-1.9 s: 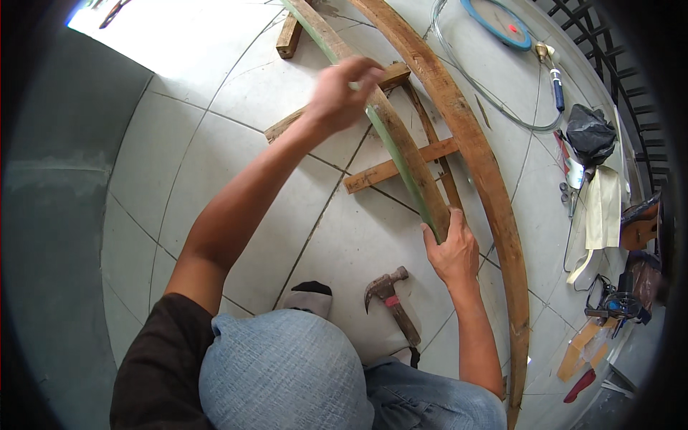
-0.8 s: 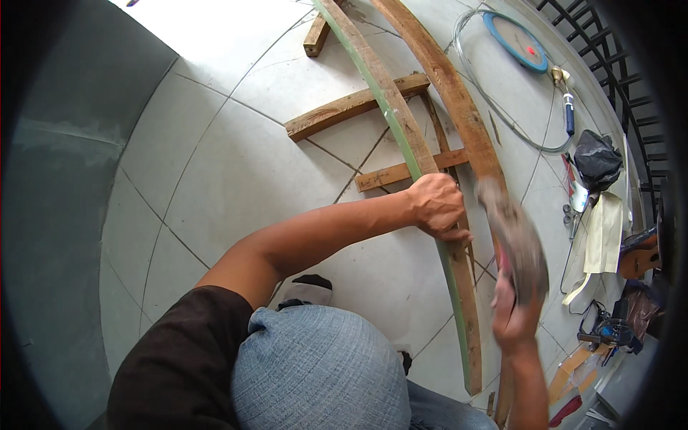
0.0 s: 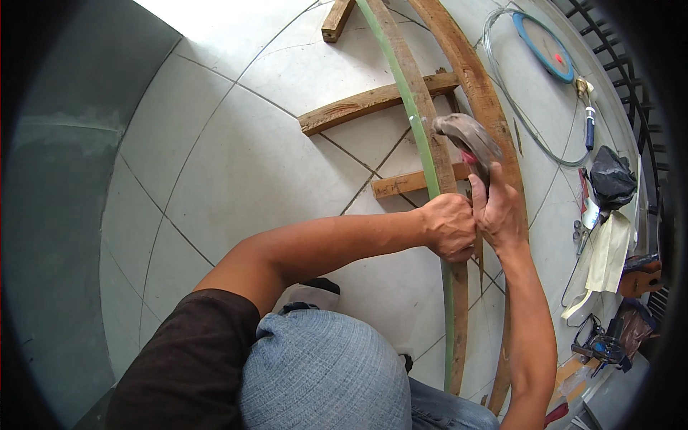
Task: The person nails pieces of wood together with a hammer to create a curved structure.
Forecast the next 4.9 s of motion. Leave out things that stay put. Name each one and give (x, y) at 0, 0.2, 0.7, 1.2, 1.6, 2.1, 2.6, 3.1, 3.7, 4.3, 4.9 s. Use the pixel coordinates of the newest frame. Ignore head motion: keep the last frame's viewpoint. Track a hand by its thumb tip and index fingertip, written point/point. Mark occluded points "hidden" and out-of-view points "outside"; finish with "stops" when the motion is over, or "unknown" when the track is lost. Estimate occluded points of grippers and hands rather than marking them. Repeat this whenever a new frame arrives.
claw hammer with pink band: (472, 157) (498, 156) (473, 163) (485, 164) (470, 146) (528, 241) (398, 327) (402, 320) stops
long wooden beam with green side: (430, 145) (429, 143) (429, 143) (430, 143) (425, 142) (424, 144) (432, 149) (432, 149) (415, 122) (407, 117) (419, 121)
left hand: (466, 251)/(449, 237) (466, 247)/(447, 235) (465, 245)/(444, 231) (467, 244)/(448, 229) (463, 247)/(443, 233) (461, 241)/(446, 227) (498, 193)/(507, 190) (392, 97)/(395, 95) (409, 100)/(413, 117) (407, 71)/(398, 82) (383, 32)/(389, 49)
right hand: (472, 178)/(480, 168) (487, 176)/(497, 165) (478, 173)/(485, 160) (483, 174)/(491, 162) (473, 166)/(483, 159) (516, 264)/(524, 250) (397, 340)/(411, 332) (437, 336)/(457, 330) (455, 348)/(453, 334) (440, 337)/(460, 318) (450, 285)/(480, 267)

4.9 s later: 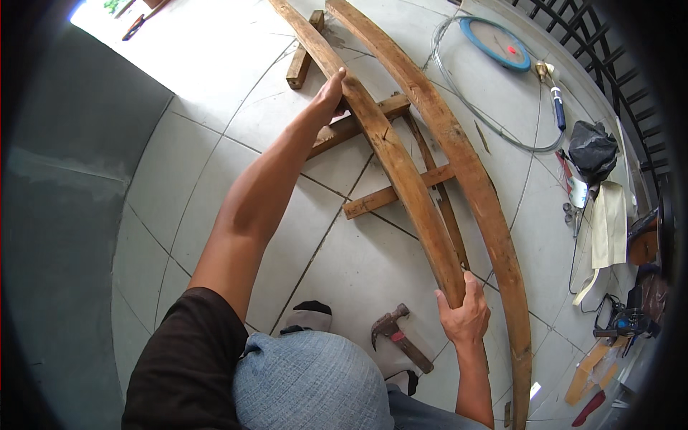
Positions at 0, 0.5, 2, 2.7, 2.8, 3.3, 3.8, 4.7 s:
claw hammer with pink band: (398, 336) (398, 336) (417, 138) (450, 108) (424, 135) (406, 128) (447, 115) (415, 131)
left hand: (341, 70)/(351, 85) (402, 165)/(405, 151) (448, 207)/(443, 198) (442, 210)/(434, 209) (444, 207)/(436, 206) (449, 200)/(452, 188) (444, 207)/(443, 201) (444, 206)/(442, 194)
right hand: (440, 294)/(467, 270) (437, 288)/(464, 267) (429, 157)/(436, 152) (432, 143)/(444, 146) (425, 154)/(437, 156) (420, 154)/(436, 152) (431, 146)/(443, 151) (420, 159)/(432, 152)

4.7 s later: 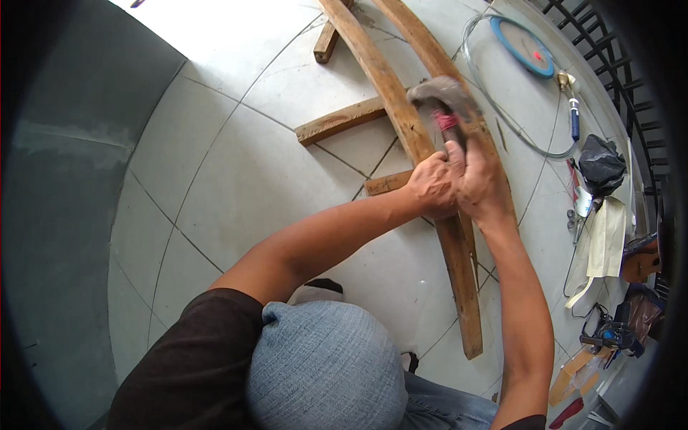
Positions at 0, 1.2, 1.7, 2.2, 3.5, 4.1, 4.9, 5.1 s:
claw hammer with pink band: (447, 121) (478, 140) (416, 323) (406, 311) (406, 311) (406, 311) (454, 329) (485, 201)
left hand: (461, 196)/(461, 183) (464, 197)/(449, 195) (465, 193)/(444, 192) (448, 195)/(441, 193) (412, 204)/(405, 188) (455, 228)/(434, 213) (453, 231)/(437, 209) (446, 234)/(431, 208)
right hand: (450, 149)/(461, 144) (479, 164)/(484, 156) (417, 340)/(429, 329) (423, 322)/(441, 311) (447, 321)/(442, 312) (445, 316)/(462, 299) (446, 342)/(449, 321) (482, 229)/(486, 204)

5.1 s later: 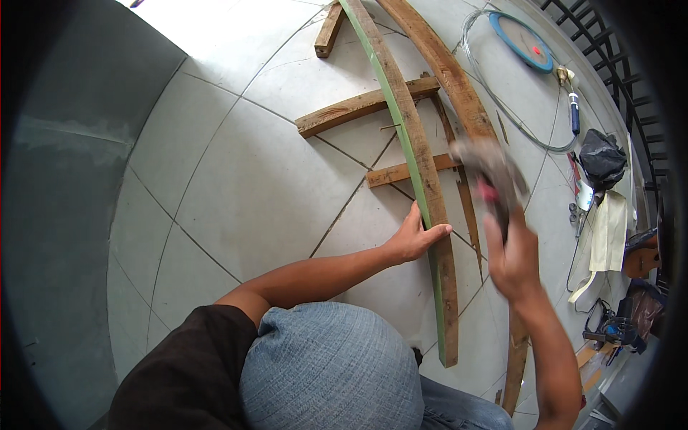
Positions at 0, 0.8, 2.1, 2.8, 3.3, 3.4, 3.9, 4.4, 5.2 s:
claw hammer with pink band: (489, 192) (442, 133) (491, 312) (458, 318) (461, 321) (468, 316) (471, 274) (465, 275) (478, 171)
long wooden beam with green side: (413, 138) (415, 136) (410, 133) (397, 122) (402, 133) (410, 129) stops
left hand: (449, 228)/(433, 202) (451, 234)/(436, 203) (440, 219)/(425, 205) (363, 108)/(367, 111) (364, 139)/(375, 153) (383, 151)/(393, 169) (449, 220)/(432, 212) (451, 250)/(431, 228) (455, 249)/(442, 235)
right hand: (487, 221)/(491, 195) (445, 146)/(455, 138) (484, 323)/(491, 328) (434, 355)/(448, 323) (435, 356)/(449, 337) (441, 352)/(455, 332) (447, 307)/(456, 293) (441, 304)/(450, 293) (483, 196)/(488, 175)

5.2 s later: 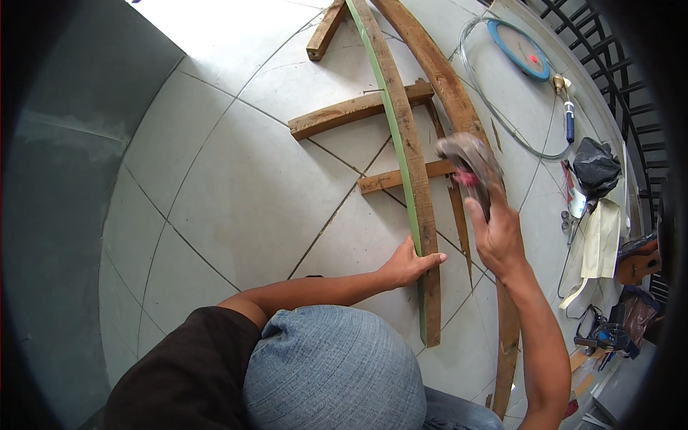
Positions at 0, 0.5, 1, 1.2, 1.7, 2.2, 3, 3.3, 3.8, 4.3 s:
claw hammer with pink band: (468, 178) (442, 169) (444, 155) (443, 170) (443, 164) (439, 158) (438, 157) (494, 220) (466, 324) (452, 325)
long wooden beam with green side: (404, 134) (410, 141) (405, 142) (408, 143) (407, 143) (400, 135) (402, 137) (407, 150) (411, 160) (402, 136)
left hand: (444, 255)/(431, 241) (443, 264)/(433, 247) (437, 262)/(426, 248) (439, 262)/(429, 247) (439, 261)/(427, 244) (435, 260)/(424, 245) (438, 261)/(426, 248) (441, 259)/(428, 245) (442, 257)/(426, 250) (415, 230)/(397, 213)
right hand: (472, 203)/(477, 182) (448, 182)/(457, 168) (443, 175)/(451, 167) (449, 180)/(457, 172) (434, 179)/(446, 169) (439, 178)/(451, 170) (441, 175)/(452, 171) (493, 240)/(500, 239) (457, 333)/(460, 337) (430, 354)/(441, 330)

